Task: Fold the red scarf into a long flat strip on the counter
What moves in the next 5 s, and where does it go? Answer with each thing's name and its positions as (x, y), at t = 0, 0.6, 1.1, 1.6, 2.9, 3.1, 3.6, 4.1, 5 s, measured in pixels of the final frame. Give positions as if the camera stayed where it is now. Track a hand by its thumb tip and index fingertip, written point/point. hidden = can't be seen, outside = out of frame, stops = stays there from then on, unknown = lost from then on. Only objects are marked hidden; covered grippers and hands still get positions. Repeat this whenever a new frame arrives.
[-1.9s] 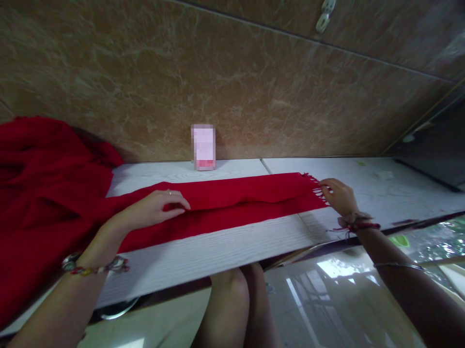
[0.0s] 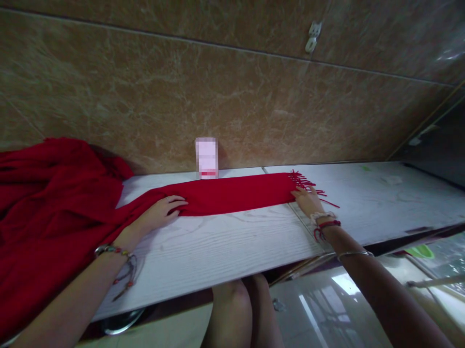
left hand: (179, 210)/(187, 206) (179, 204)/(185, 204) (181, 216)/(186, 219) (180, 215)/(184, 217) (177, 213)/(180, 216) (178, 220)/(180, 225) (177, 218)/(181, 222) (179, 224)/(180, 229) (252, 213)/(255, 202)
right hand: (299, 197)/(288, 195) (298, 193)/(289, 190) (301, 197)/(289, 196) (302, 197)/(293, 198) (304, 201)/(297, 201) (305, 203)/(298, 205) (305, 202)/(297, 203) (304, 205)/(294, 205) (316, 207)/(304, 202)

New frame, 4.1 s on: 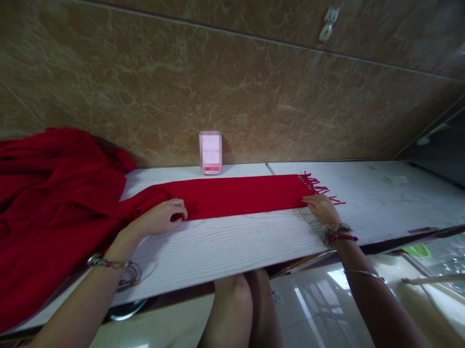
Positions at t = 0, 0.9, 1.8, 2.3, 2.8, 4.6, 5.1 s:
left hand: (183, 217)/(184, 222) (256, 208)/(259, 198) unknown
right hand: (308, 202)/(298, 202) (320, 204)/(308, 199) (319, 189)/(316, 183) (331, 196)/(325, 195) (322, 193)/(316, 192) (315, 177)/(310, 175) (262, 186)/(259, 179)

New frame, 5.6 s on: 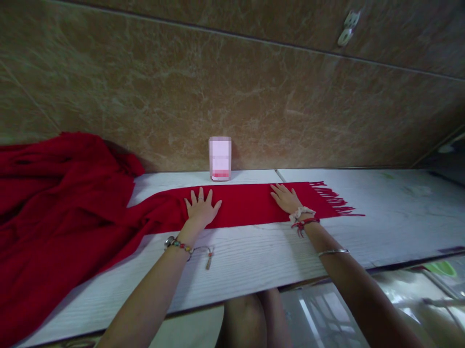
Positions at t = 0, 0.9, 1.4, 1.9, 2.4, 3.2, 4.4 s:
right hand: (270, 193)/(267, 185) (299, 190)/(295, 184) (249, 213)/(244, 202) (308, 202)/(307, 195) (293, 223)/(282, 218) (300, 210)/(294, 209) (325, 212)/(318, 212)

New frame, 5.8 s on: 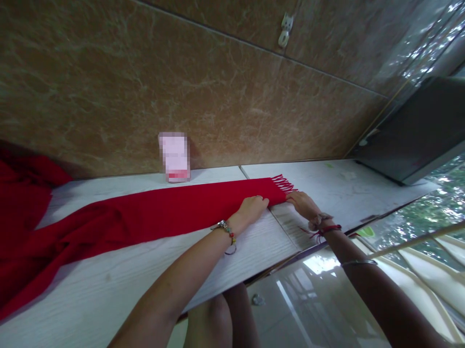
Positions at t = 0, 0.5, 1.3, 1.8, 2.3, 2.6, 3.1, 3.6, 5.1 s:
left hand: (261, 206)/(264, 207) (260, 206)/(263, 207) (274, 215)/(275, 207) (272, 203)/(277, 198) (271, 191)/(274, 184) (272, 192)/(274, 186) (254, 197)/(251, 188) (239, 201)/(246, 198) (228, 198)/(238, 201)
right hand: (286, 199)/(283, 202) (280, 202)/(275, 206) (285, 209)/(277, 212) (284, 207)/(276, 211) (284, 208)/(279, 210) (286, 208)/(280, 210) (299, 199)/(294, 198) (283, 207)/(275, 201) (277, 199)/(270, 197)

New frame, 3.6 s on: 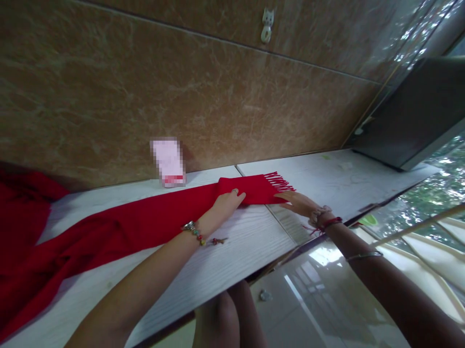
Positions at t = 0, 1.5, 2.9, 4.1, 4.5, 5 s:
red fringed scarf: (149, 222) (153, 221) (153, 217) (156, 216) (154, 220) (161, 225)
left hand: (235, 200)/(243, 197) (224, 199)/(234, 201) unknown
right hand: (280, 203)/(272, 198) (273, 196)/(266, 194) (283, 179)/(278, 183) (288, 205)/(281, 207) (285, 206)/(277, 208) (275, 199)/(265, 195)

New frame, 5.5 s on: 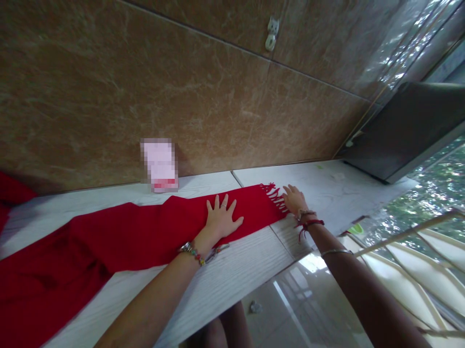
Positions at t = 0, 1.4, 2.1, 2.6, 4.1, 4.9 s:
red fringed scarf: (147, 236) (148, 238) (149, 237) (147, 237) (130, 230) (127, 243)
right hand: (280, 195)/(277, 188) (278, 182)/(273, 181) (270, 190)/(266, 185) (267, 191)/(265, 185) (253, 198)/(247, 189) (231, 219)/(223, 210)

